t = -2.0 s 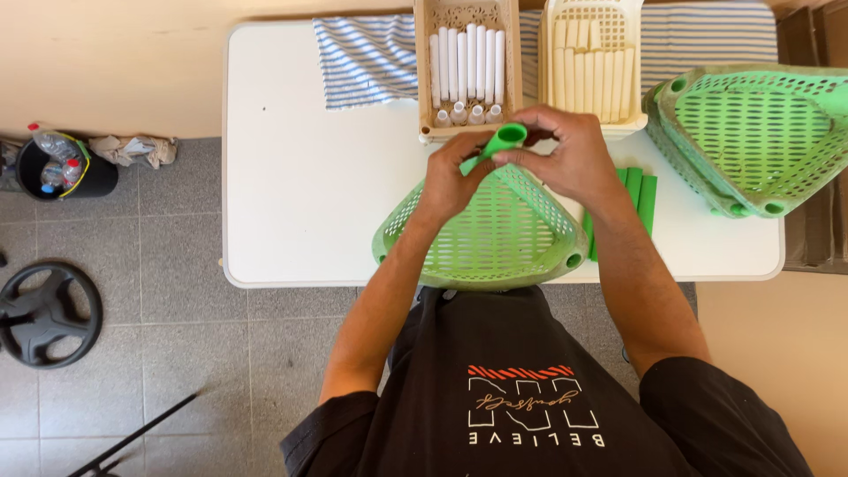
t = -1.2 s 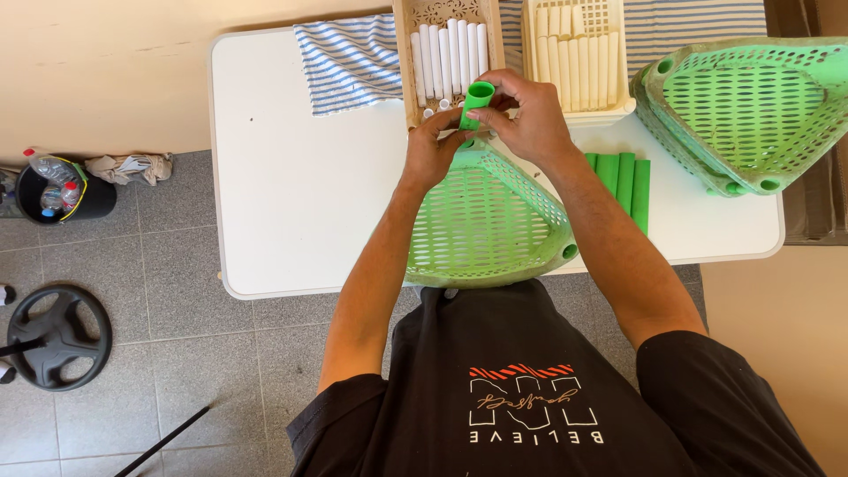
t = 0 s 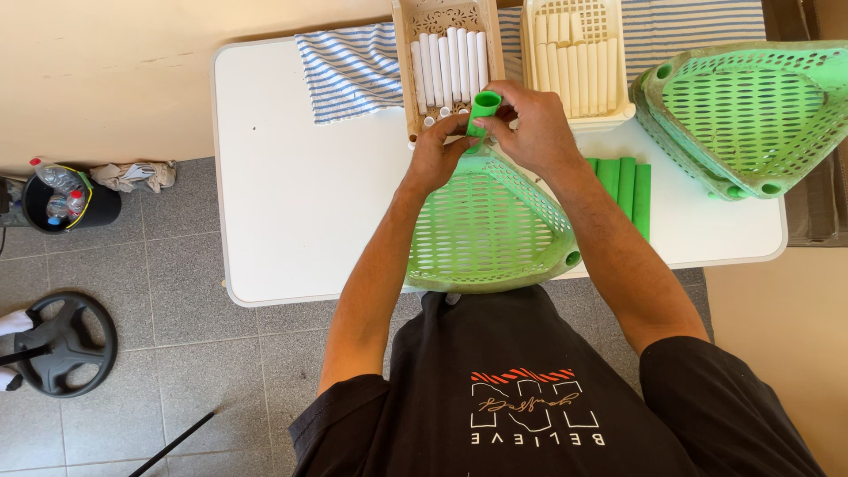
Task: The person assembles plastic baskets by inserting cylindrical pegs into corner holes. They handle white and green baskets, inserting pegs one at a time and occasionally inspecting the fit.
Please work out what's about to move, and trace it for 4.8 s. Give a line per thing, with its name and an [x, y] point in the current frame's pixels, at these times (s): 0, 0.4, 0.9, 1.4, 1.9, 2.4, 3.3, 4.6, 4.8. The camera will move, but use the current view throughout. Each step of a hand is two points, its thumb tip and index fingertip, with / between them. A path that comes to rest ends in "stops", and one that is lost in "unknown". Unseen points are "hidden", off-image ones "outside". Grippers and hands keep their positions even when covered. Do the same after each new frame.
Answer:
green plastic tube: [481, 115] [479, 120] [481, 120] [480, 115] [478, 111] [475, 114] [469, 128] stops
green plastic tube: [643, 201] [643, 201] [643, 201] [643, 201] [643, 201] [643, 201] [643, 201] [632, 230] [605, 235]
left hand: [474, 142]/[477, 119] [472, 145]/[476, 119] [470, 145]/[475, 119] [471, 140]/[474, 116] [468, 139]/[470, 112] [469, 141]/[471, 115] [618, 234]/[620, 222] [584, 223]/[589, 197] [544, 228]/[551, 201]
right hand: [475, 122]/[485, 93] [475, 129]/[479, 108] [475, 131]/[483, 108] [477, 124]/[485, 103] [475, 117]/[480, 94] [473, 122]/[479, 97] [650, 232]/[654, 230] [664, 259]/[677, 244] [646, 261]/[661, 249]

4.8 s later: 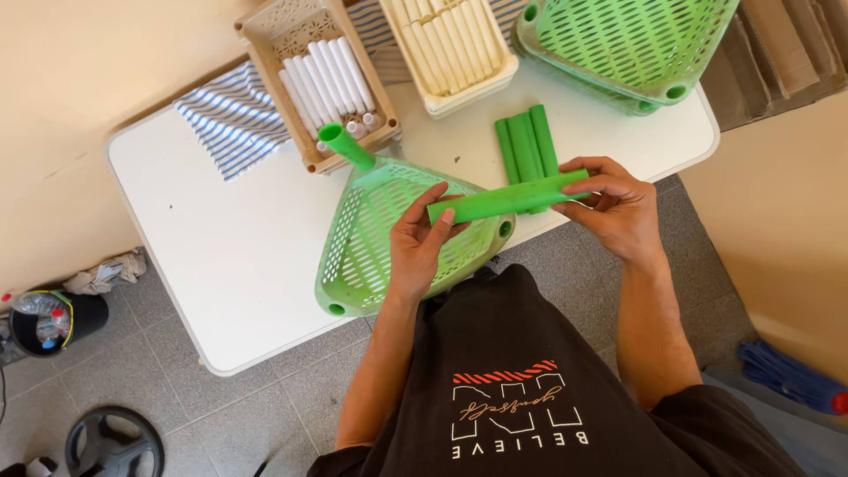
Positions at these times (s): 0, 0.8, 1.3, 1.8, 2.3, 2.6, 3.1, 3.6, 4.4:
green plastic tube: [509, 199] [515, 214] [510, 212] [506, 216] [511, 215] [509, 217] [507, 227] [509, 233] [497, 224]
left hand: [449, 216]/[447, 186] [477, 256]/[474, 232] [508, 239]/[499, 224] [505, 238]/[499, 211] [501, 235]/[502, 206] [501, 234]/[503, 204] [505, 241]/[506, 216] [500, 242]/[507, 214] [495, 235]/[497, 207]
right hand: [560, 206]/[565, 190] [539, 212]/[549, 170] [508, 226]/[506, 186] [505, 229]/[500, 199] [512, 227]/[508, 198] [512, 231]/[507, 203] [510, 243]/[505, 217] [509, 251]/[506, 231] [495, 242]/[490, 218]

